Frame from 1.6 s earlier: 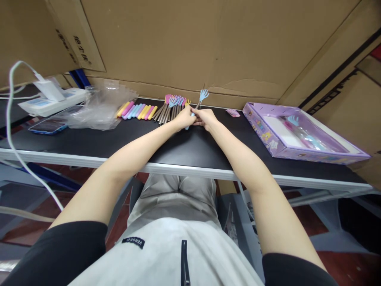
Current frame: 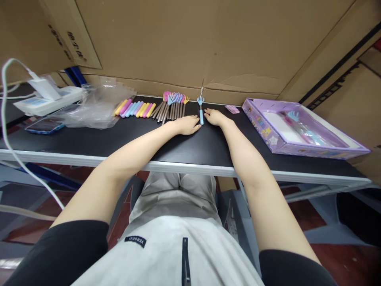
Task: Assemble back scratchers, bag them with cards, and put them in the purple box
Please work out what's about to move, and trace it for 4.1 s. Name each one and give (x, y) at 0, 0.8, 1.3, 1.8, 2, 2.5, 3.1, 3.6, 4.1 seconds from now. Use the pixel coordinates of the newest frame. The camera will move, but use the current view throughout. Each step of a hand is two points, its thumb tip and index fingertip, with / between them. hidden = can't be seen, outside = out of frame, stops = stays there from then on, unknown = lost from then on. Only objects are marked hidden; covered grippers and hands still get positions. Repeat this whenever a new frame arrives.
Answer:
blue telescopic back scratcher: (201, 112) (201, 112) (200, 111) (202, 111) (206, 108) (200, 102) (192, 100) (187, 96) (189, 97)
left hand: (199, 126)/(199, 119) (199, 126)/(200, 120) (198, 122)/(197, 125) (195, 117)/(193, 119) (191, 110)/(191, 112) (177, 104)/(179, 106) (185, 103)/(187, 103) (180, 100)/(184, 99) (182, 100)/(185, 100)
right hand: (205, 114)/(203, 110) (202, 117)/(195, 111) (202, 117)/(195, 116) (201, 115)/(194, 114) (202, 111)/(196, 109) (209, 104)/(206, 104) (200, 101)/(199, 101) (201, 85)/(208, 84) (201, 85)/(202, 95)

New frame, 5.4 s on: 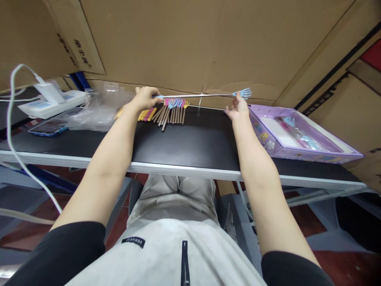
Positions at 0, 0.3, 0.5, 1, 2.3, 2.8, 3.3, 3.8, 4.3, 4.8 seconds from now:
blue telescopic back scratcher: (194, 95) (194, 92) (186, 95) (191, 91) (190, 93) (180, 101) (180, 109) (184, 109) (197, 117) (198, 118)
right hand: (238, 86)/(231, 98) (229, 80)/(215, 91) (201, 85)/(195, 93) (231, 76)/(218, 88) (216, 89)/(209, 91) (188, 99)/(188, 102) (176, 116)/(178, 108) (184, 118)/(182, 109) (195, 121)/(195, 120) (206, 120)/(207, 116)

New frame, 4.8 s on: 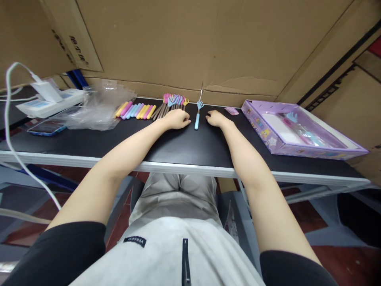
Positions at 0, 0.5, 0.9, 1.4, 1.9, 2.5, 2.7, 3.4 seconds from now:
long clear plastic bag: hidden hidden hidden hidden hidden (113, 93) (115, 80) (154, 74)
left hand: (188, 122)/(184, 126) (188, 123)/(184, 126) (188, 123)/(184, 126) (183, 107)/(181, 111) (121, 100)/(112, 90) (117, 54)/(117, 68) (97, 8)/(113, 39) unknown
right hand: (207, 117)/(207, 113) (206, 116)/(206, 115) (203, 117)/(201, 113) (202, 118)/(200, 116) (202, 118)/(200, 116) (202, 118)/(200, 116) (201, 118)/(199, 116) (185, 101)/(187, 100)

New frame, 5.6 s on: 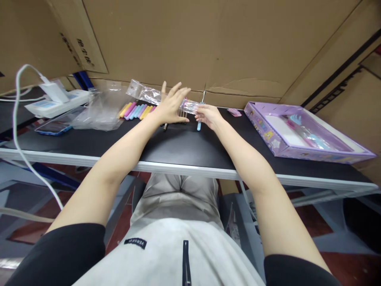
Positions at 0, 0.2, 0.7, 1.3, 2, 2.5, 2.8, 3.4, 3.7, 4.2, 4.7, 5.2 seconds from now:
blue telescopic back scratcher: (200, 118) (200, 118) (200, 118) (200, 118) (200, 118) (200, 116) (202, 116) (209, 102) (209, 107) (201, 109) (188, 110) (182, 109)
long clear plastic bag: (162, 98) (160, 99) (159, 103) (167, 101) (164, 102) (160, 101) (159, 101) (162, 104) (162, 105) (161, 104) (163, 107) (165, 106)
left hand: (187, 117)/(189, 88) (183, 112)/(191, 96) (178, 109)/(187, 105) (165, 103)/(170, 92) (175, 107)/(180, 105) (166, 106)/(167, 105) (166, 105)/(170, 104) (160, 105)/(166, 103) (161, 105)/(165, 104) (166, 107)/(168, 106) (166, 112)/(171, 110) (171, 109)/(175, 109)
right hand: (195, 110)/(195, 107) (193, 111)/(194, 108) (191, 111)/(193, 109) (200, 109)/(201, 106) (196, 109)/(197, 108) (195, 117)/(199, 115) (202, 124)/(203, 120) (214, 102)/(220, 102) (214, 105)/(221, 105) (204, 109)/(210, 105) (199, 114)/(200, 110) (196, 113)/(197, 109)

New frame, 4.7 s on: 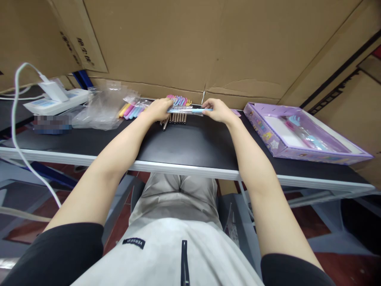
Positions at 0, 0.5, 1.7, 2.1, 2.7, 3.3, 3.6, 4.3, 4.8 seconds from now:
blue telescopic back scratcher: (188, 110) (182, 109) (171, 107) (170, 106) (170, 107) (181, 114) (181, 115) (197, 114) (196, 117)
long clear plastic bag: (163, 106) (165, 106) (169, 107) (169, 106) (169, 107) (181, 114) (182, 114) (197, 112) (197, 116)
left hand: (166, 112)/(171, 109) (171, 109)/(175, 109) (169, 108)/(175, 108) (168, 107)/(175, 108) (170, 107)/(176, 109) (185, 113)/(188, 116) (186, 113)/(189, 115) (181, 115)/(189, 106) (182, 117)/(185, 117)
right hand: (199, 114)/(200, 110) (196, 113)/(197, 110) (187, 112)/(197, 111) (187, 114)/(195, 115) (190, 114)/(198, 106) (183, 118)/(195, 122) (181, 118)/(193, 122) (194, 116)/(197, 118) (195, 117)/(199, 121)

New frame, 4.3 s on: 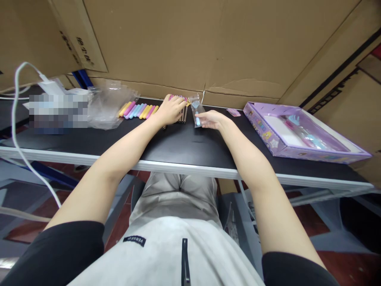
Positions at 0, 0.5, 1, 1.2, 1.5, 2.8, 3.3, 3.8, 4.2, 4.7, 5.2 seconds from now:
blue telescopic back scratcher: (196, 114) (196, 116) (195, 117) (194, 118) (195, 117) (180, 120) (186, 124) stops
long clear plastic bag: (197, 111) (197, 115) (197, 116) (194, 117) (195, 118) (180, 122) (186, 125) stops
small pink card: (234, 112) (234, 112) (234, 112) (234, 112) (234, 112) (234, 112) (231, 110) (230, 110) (235, 97) (222, 92) (217, 107)
left hand: (181, 114)/(189, 105) (182, 117)/(185, 117) (192, 120)/(188, 123) (193, 122)/(186, 124) (191, 124)/(184, 125) (172, 125)/(167, 124) (178, 128)/(174, 128) (176, 129)/(172, 128) (178, 129)/(174, 129) (180, 130)/(175, 130) (188, 123)/(182, 121)
right hand: (194, 116)/(197, 117) (195, 116)/(199, 121) (200, 124)/(203, 122) (195, 125)/(201, 124) (197, 125)/(201, 126) unknown

